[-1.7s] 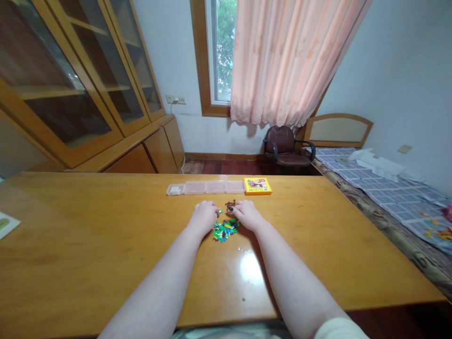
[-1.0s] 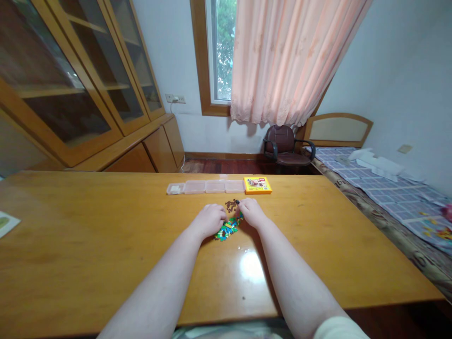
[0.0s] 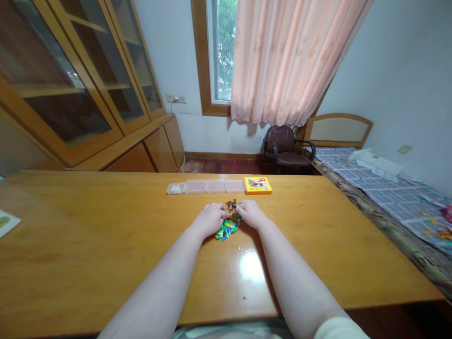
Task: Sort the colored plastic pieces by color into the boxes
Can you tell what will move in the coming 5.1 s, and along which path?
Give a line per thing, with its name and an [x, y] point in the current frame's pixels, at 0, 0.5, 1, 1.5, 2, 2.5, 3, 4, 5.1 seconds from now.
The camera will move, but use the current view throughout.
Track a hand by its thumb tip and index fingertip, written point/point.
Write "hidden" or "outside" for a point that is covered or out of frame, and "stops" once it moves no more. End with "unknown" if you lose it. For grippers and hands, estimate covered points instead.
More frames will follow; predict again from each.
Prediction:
left hand: [223, 218]/[231, 219] [221, 215]/[230, 214] [217, 212]/[222, 215] [218, 214]/[222, 217] [218, 214]/[221, 218] [220, 217]/[224, 221] [218, 216]/[224, 218] stops
right hand: [235, 206]/[236, 215] [235, 207]/[232, 216] [236, 205]/[237, 214] [230, 213]/[231, 220] [233, 210]/[234, 219] [233, 208]/[236, 218] [233, 207]/[238, 216] [237, 204]/[237, 213] [228, 211]/[234, 220]

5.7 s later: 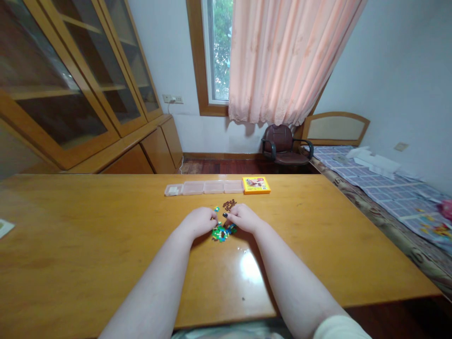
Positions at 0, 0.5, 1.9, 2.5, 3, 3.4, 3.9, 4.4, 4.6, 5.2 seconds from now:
left hand: [214, 223]/[217, 226] [211, 221]/[219, 219] [209, 222]/[217, 222] [212, 224]/[219, 223] [212, 224]/[221, 223] [212, 223]/[215, 227] [214, 219]/[220, 220] [210, 218]/[217, 214] [212, 219]/[220, 217] [214, 220]/[223, 213]
right hand: [225, 216]/[226, 225] [228, 209]/[229, 217] [228, 210]/[228, 216] [228, 209]/[231, 218] [225, 215]/[227, 223] [223, 218]/[226, 222] [224, 214]/[227, 218] [221, 219]/[224, 223] [221, 219]/[225, 224] [233, 205]/[233, 212]

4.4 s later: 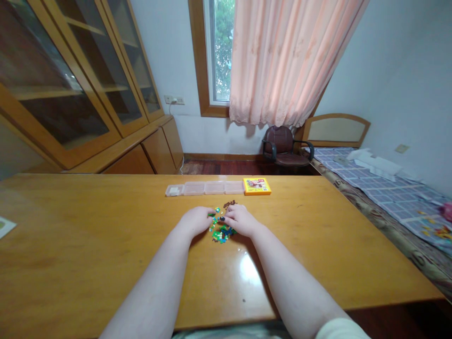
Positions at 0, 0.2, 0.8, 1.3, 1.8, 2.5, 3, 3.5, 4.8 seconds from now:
left hand: [211, 219]/[217, 215] [213, 220]/[221, 217] [215, 221]/[224, 213] [220, 227]/[228, 227] [223, 230]/[234, 228] [223, 229]/[232, 226] [214, 221]/[220, 221] [219, 230]/[227, 230] [217, 225]/[226, 219]
right hand: [222, 219]/[225, 223] [222, 220]/[226, 224] [233, 205]/[234, 213] [236, 207]/[234, 216] [234, 210]/[236, 220] [237, 212]/[237, 222] [233, 214]/[237, 224] [233, 211]/[235, 220] [231, 215]/[237, 224]

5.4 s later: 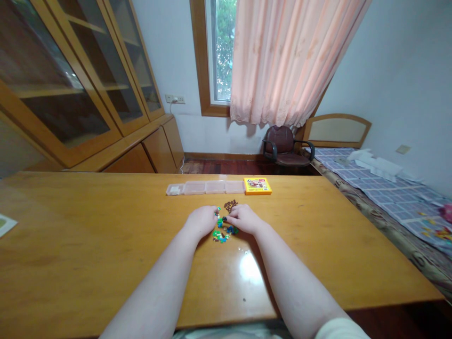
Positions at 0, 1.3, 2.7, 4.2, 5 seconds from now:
left hand: [215, 217]/[218, 217] [218, 227]/[223, 229] [221, 225]/[230, 223] [222, 233]/[229, 236] [219, 239]/[214, 232]
right hand: [226, 218]/[231, 224] [231, 214]/[236, 223] [235, 206]/[237, 216] [234, 232]/[239, 229] [248, 249]/[251, 235]

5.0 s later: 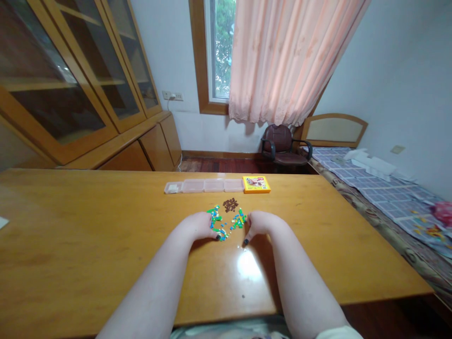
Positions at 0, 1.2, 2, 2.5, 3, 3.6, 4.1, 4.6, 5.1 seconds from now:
left hand: [218, 237]/[213, 231] [206, 210]/[204, 210] [213, 211]/[216, 205] [212, 213]/[219, 207] [216, 217]/[223, 212] [215, 216]/[223, 208] [223, 224]/[222, 211] [204, 205]/[206, 199] [218, 201]/[218, 194]
right hand: [247, 246]/[250, 233] [244, 199]/[246, 210] [241, 203]/[241, 212] [239, 205]/[240, 216] [245, 196]/[243, 206] [246, 193]/[247, 206] [233, 204]/[235, 216] [238, 201]/[238, 205] [229, 211]/[228, 198]

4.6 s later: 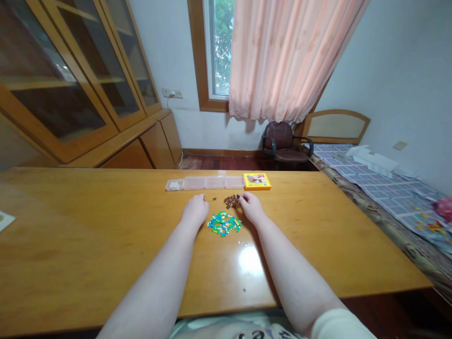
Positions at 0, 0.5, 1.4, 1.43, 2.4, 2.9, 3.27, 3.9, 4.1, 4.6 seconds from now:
pile of brown plastic pieces: [232, 202] [229, 203] [229, 196] [230, 196] [247, 198] hidden hidden hidden hidden [257, 197]
left hand: [205, 202]/[207, 196] [218, 198]/[219, 191] [200, 187]/[211, 188] [200, 187]/[211, 188] [204, 188]/[213, 189] [208, 188]/[214, 189] [209, 189]/[214, 190] stops
right hand: [238, 198]/[238, 202] [230, 208]/[229, 195] [219, 209]/[217, 197] [220, 208]/[219, 196] [234, 207]/[241, 193] [247, 198]/[250, 196] [239, 195]/[244, 192] [238, 200]/[240, 196] [235, 208]/[236, 198] [236, 209]/[238, 197]

